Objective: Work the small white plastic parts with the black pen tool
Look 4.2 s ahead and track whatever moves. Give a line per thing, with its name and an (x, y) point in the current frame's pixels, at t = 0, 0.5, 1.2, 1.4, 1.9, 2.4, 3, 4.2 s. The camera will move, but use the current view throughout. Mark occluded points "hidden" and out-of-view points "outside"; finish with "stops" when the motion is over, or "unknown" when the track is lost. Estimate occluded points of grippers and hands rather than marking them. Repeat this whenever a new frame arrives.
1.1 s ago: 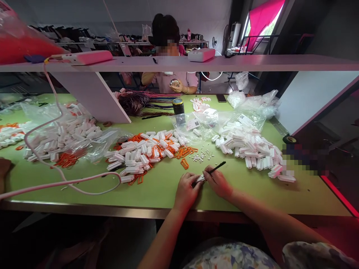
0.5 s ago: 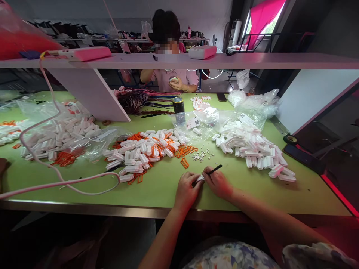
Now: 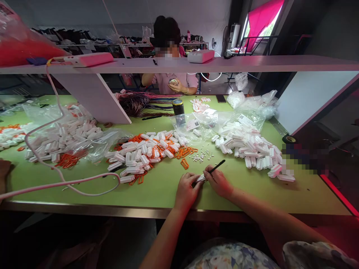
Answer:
black pen tool: (216, 167) (212, 170) (215, 168) (215, 168) (203, 174) (216, 168) (213, 170) (212, 168)

